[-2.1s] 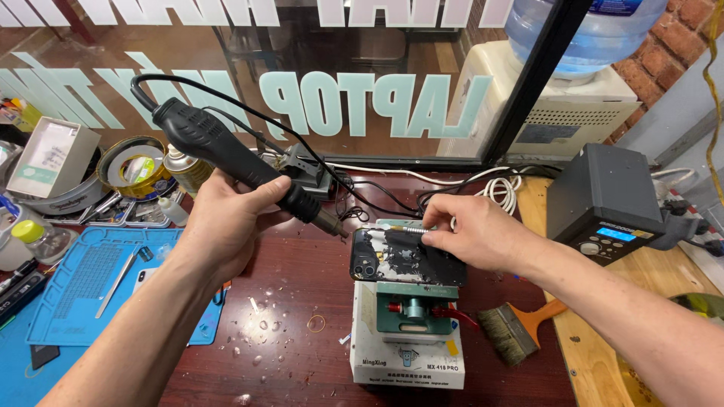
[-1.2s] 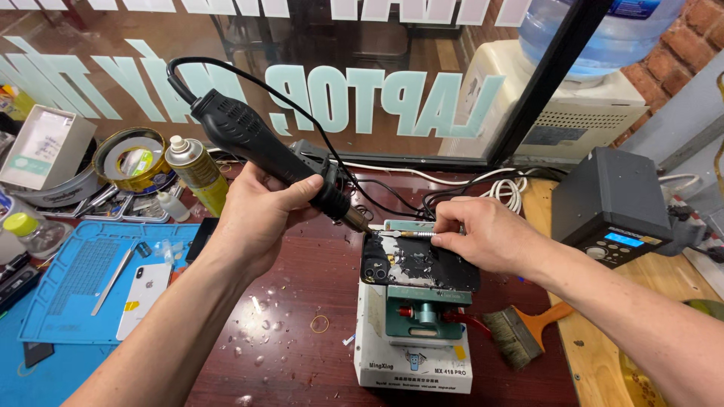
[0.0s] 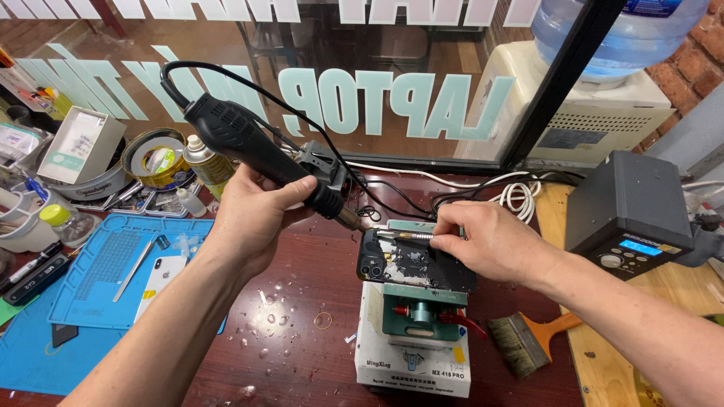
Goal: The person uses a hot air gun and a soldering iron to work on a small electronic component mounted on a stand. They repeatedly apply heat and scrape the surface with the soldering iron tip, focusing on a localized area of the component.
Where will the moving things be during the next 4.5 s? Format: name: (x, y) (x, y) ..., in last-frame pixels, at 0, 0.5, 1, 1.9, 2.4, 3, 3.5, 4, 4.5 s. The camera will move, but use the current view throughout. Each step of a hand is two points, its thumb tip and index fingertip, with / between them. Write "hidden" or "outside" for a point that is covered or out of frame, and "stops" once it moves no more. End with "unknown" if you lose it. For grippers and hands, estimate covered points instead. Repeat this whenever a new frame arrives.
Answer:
black hot air gun: (262, 153) (268, 154) (267, 153) (262, 154) (259, 155) (263, 153) (267, 155) (268, 153) (238, 153)
left hand: (309, 182)/(292, 164) (314, 183)/(297, 165) (314, 184)/(297, 165) (311, 183)/(294, 165) (307, 184)/(289, 167) (311, 183)/(295, 164) (314, 182)/(297, 163) (315, 183)/(297, 165) (287, 180)/(270, 164)

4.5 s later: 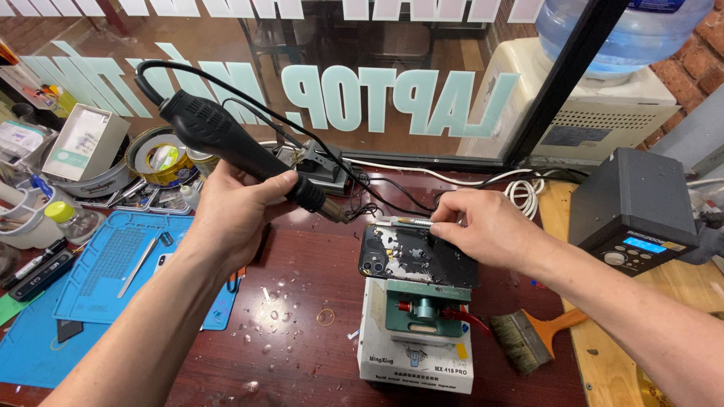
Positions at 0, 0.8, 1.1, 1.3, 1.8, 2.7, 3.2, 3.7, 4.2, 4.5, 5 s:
black hot air gun: (242, 149) (262, 143) (255, 146) (255, 151) (254, 143) (269, 148) (266, 145) (266, 144) (267, 141) (264, 141) (262, 134)
thin metal scraper tool: (416, 224) (417, 234) (417, 235) (417, 235) (417, 230) (411, 238) (411, 230) (409, 228) (410, 231) (431, 216) (441, 256)
left hand: (290, 176)/(273, 160) (310, 174)/(294, 155) (302, 177)/(284, 160) (301, 179)/(285, 163) (302, 172)/(285, 156) (315, 178)/(299, 160) (313, 178)/(297, 158) (312, 174)/(297, 155) (312, 172)/(299, 154) (309, 171)/(294, 155) (303, 154)/(293, 148)
right hand: (437, 230)/(443, 228) (434, 241)/(440, 235) (436, 242)/(440, 239) (435, 242)/(441, 238) (432, 236)/(440, 234) (427, 243)/(434, 242) (427, 237)/(436, 232) (427, 233)/(435, 232) (427, 233)/(435, 236) (446, 223)/(453, 221) (456, 265)/(465, 260)

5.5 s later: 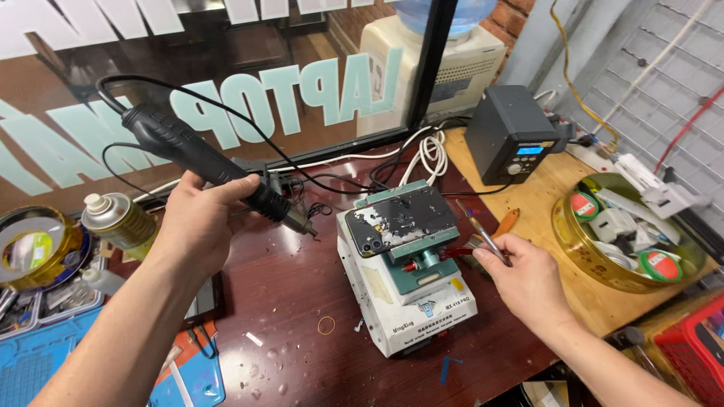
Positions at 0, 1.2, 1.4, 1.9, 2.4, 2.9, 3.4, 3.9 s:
black hot air gun: (207, 163) (220, 175) (230, 169) (266, 143) (262, 148) (335, 127) stops
thin metal scraper tool: (486, 237) (426, 161) (456, 172) (479, 223) (491, 221) (464, 219) (453, 243) (450, 244)
black phone with chipped back: (400, 220) (418, 227) stops
left hand: (253, 180)/(233, 170) (267, 193)/(247, 182) (274, 188)/(256, 177) (310, 168)/(293, 155) (302, 169)/(288, 163) (377, 148)/(356, 140) stops
right hand: (480, 255)/(486, 255) (419, 181)/(418, 182) (448, 189)/(443, 196) (457, 242)/(461, 247) (491, 248)/(493, 244) (474, 231)/(471, 228) (465, 261)/(462, 256) (460, 260)/(456, 260)

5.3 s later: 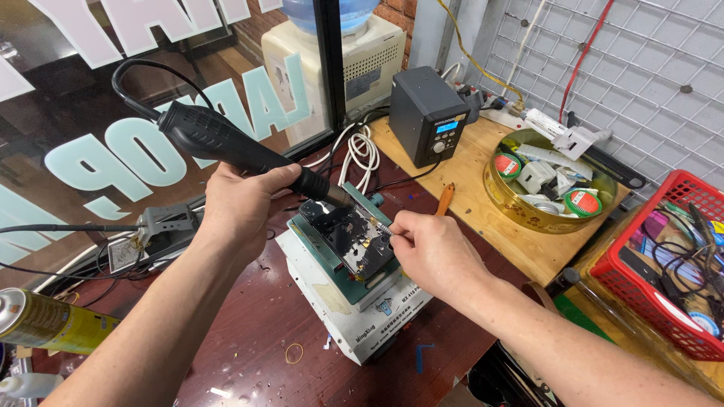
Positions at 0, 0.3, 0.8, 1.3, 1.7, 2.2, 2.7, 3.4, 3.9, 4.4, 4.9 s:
black hot air gun: (247, 153) (242, 149) (242, 146) (242, 150) (242, 149) (249, 142) (253, 142) (239, 144) (244, 143) (248, 144) (236, 143)
thin metal scraper tool: (385, 228) (398, 207) (386, 226) (378, 226) (379, 222) (377, 226) (380, 218) (382, 222) (377, 221) (378, 221) (385, 211)
right hand: (397, 240)/(398, 241) (407, 218)/(405, 222) (394, 240)/(396, 240) (390, 234)/(395, 237) (390, 235)/(395, 238) (388, 230)/(391, 232) (392, 223)/(395, 226) (391, 232)/(391, 234) (384, 231)/(387, 236) (386, 226)/(390, 231) (397, 214)/(397, 220)

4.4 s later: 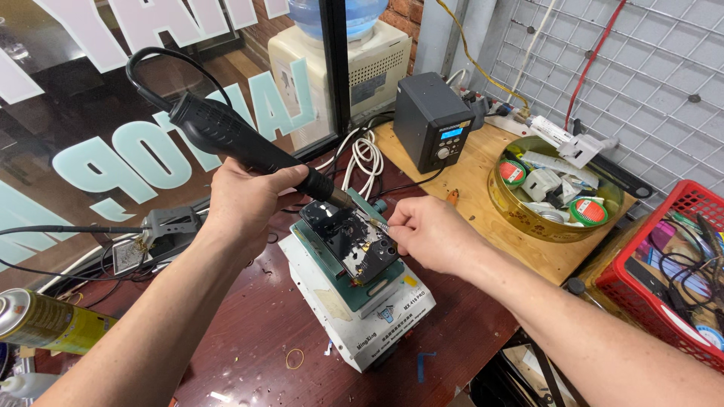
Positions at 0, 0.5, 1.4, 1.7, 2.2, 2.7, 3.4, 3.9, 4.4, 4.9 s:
black hot air gun: (252, 148) (240, 147) (191, 171) (174, 179) (185, 169) (224, 155) (244, 154) (247, 156) (236, 149) (243, 161)
thin metal scraper tool: (381, 226) (389, 217) (366, 187) (367, 185) (377, 187) (386, 216) (376, 227) stops
left hand: (301, 168)/(284, 159) (290, 169)/(271, 162) (251, 183)/(232, 176) (237, 191)/(215, 187) (243, 178)/(220, 171) (276, 171)/(263, 167) (291, 169)/(280, 167) (295, 172)/(279, 168) (284, 166)/(273, 165) (292, 176)/(277, 171)
right hand: (389, 232)/(393, 237) (400, 220)/(400, 226) (367, 194)/(373, 212) (367, 190)/(380, 212) (373, 191)/(381, 207) (400, 227)/(398, 223) (386, 236)/(385, 238) (382, 235)/(381, 239) (392, 240)/(394, 241) (390, 235)/(392, 232)

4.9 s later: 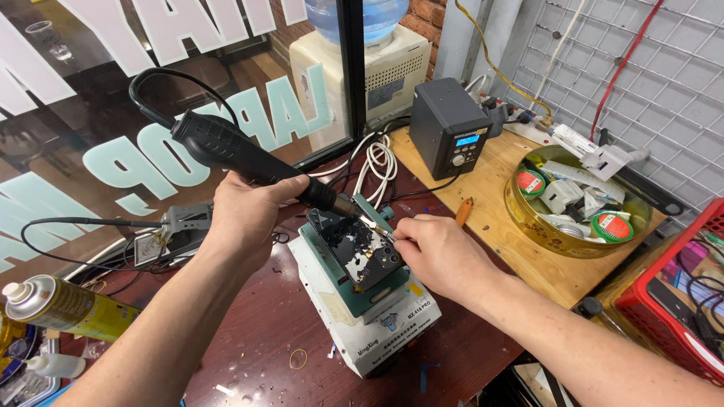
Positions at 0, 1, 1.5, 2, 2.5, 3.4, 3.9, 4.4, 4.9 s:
black hot air gun: (256, 163) (255, 156) (257, 158) (259, 154) (253, 154) (258, 156) (252, 147) (251, 155) (252, 156)

